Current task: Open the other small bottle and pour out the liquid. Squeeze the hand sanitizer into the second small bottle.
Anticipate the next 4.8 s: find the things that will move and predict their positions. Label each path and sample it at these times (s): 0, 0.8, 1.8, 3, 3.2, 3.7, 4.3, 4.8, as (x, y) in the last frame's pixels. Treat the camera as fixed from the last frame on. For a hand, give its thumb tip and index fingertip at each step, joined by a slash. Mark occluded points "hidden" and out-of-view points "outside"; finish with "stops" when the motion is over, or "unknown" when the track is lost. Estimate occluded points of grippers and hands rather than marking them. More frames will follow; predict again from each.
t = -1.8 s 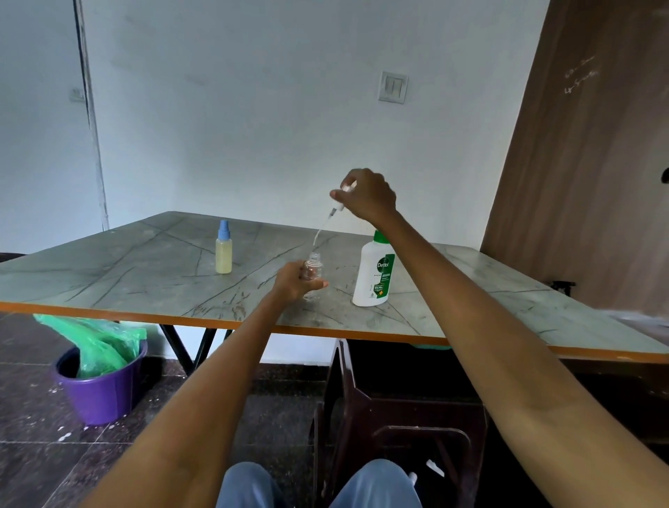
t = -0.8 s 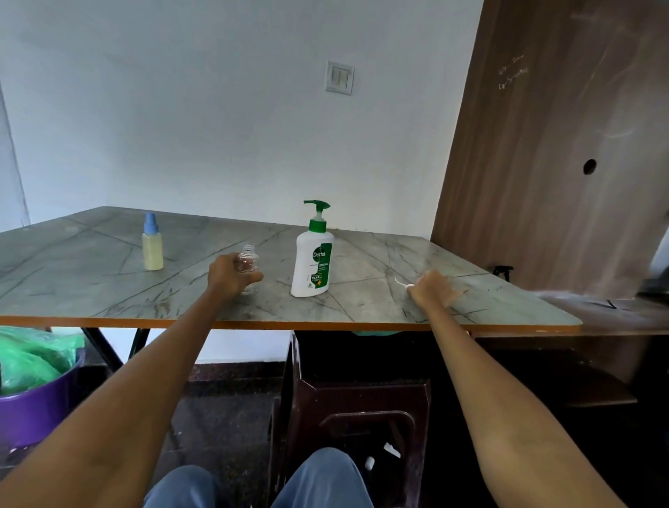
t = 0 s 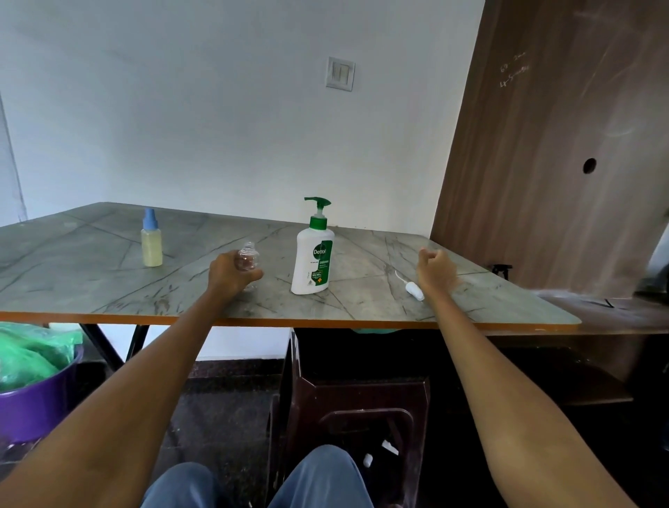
small clear plastic bottle: (247, 262) (291, 212) (294, 208) (292, 216) (290, 221) stops
left hand: (262, 271)/(251, 262) (301, 226)/(295, 217) (301, 226)/(296, 212) (304, 229)/(296, 218) (306, 209)/(296, 224) (300, 197)/(306, 224) stops
right hand: (426, 247)/(427, 259) (328, 200)/(319, 197) (326, 201)/(315, 198) (320, 203)/(312, 203) stops

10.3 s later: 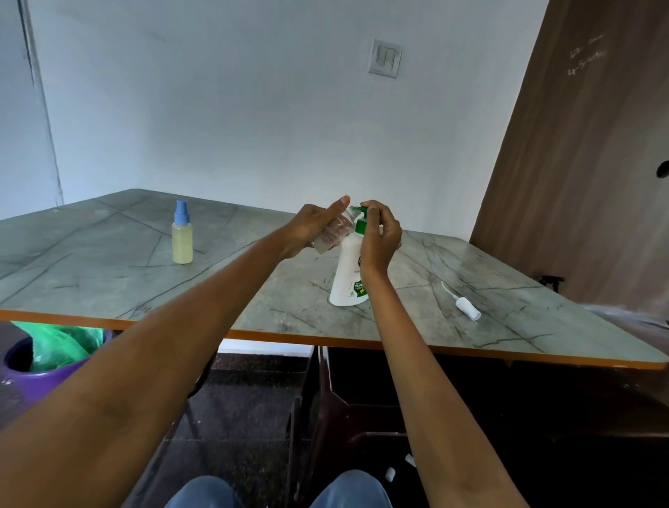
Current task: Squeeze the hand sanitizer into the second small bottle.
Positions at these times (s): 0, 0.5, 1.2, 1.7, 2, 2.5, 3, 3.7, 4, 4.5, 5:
left hand: (347, 198)/(348, 227) (348, 194)/(350, 225) (349, 197)/(349, 225) (347, 194)/(350, 224) (350, 196)/(350, 226) (347, 199)/(350, 227) (346, 199)/(350, 228) (346, 199)/(350, 228) (346, 194)/(352, 223) (337, 195)/(349, 219) (347, 216)/(351, 223)

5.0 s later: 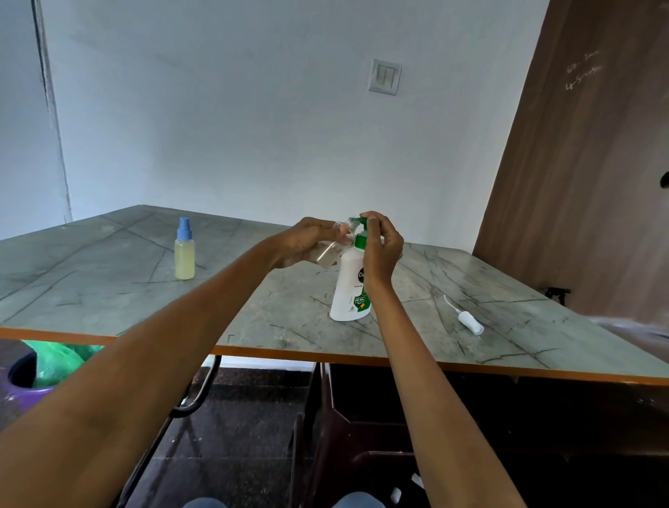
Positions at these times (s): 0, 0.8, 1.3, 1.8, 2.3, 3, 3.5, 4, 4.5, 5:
left hand: (347, 232)/(351, 239) (340, 233)/(348, 242) (337, 237)/(342, 243) (341, 236)/(342, 243) (342, 235)/(342, 238) (340, 236)/(342, 240) (340, 235)/(342, 241) (342, 235)/(341, 236) (341, 233)/(333, 236) (342, 231)/(341, 231)

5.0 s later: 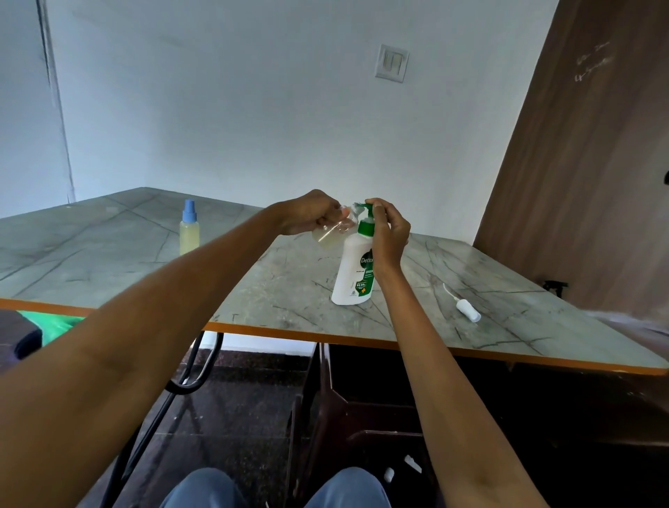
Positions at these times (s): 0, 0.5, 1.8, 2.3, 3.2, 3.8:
right hand: (373, 206)/(361, 201) (374, 207)/(361, 201) (373, 209)/(361, 204) (373, 209)/(365, 202) (368, 203)/(354, 214) (367, 207)/(358, 218)

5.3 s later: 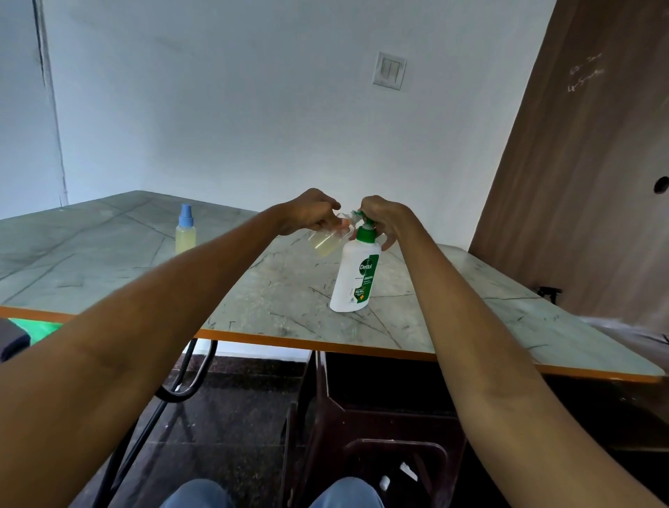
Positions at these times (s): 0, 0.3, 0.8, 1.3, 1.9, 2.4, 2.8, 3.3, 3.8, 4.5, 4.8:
left hand: (340, 224)/(336, 210) (338, 225)/(334, 210) (340, 228)/(336, 213) (340, 228)/(336, 213) (337, 226)/(335, 213) (341, 225)/(335, 213) (340, 226)/(334, 213) (340, 228)/(335, 220) (343, 230)/(333, 215) (343, 229)/(340, 226) (344, 227)/(335, 218)

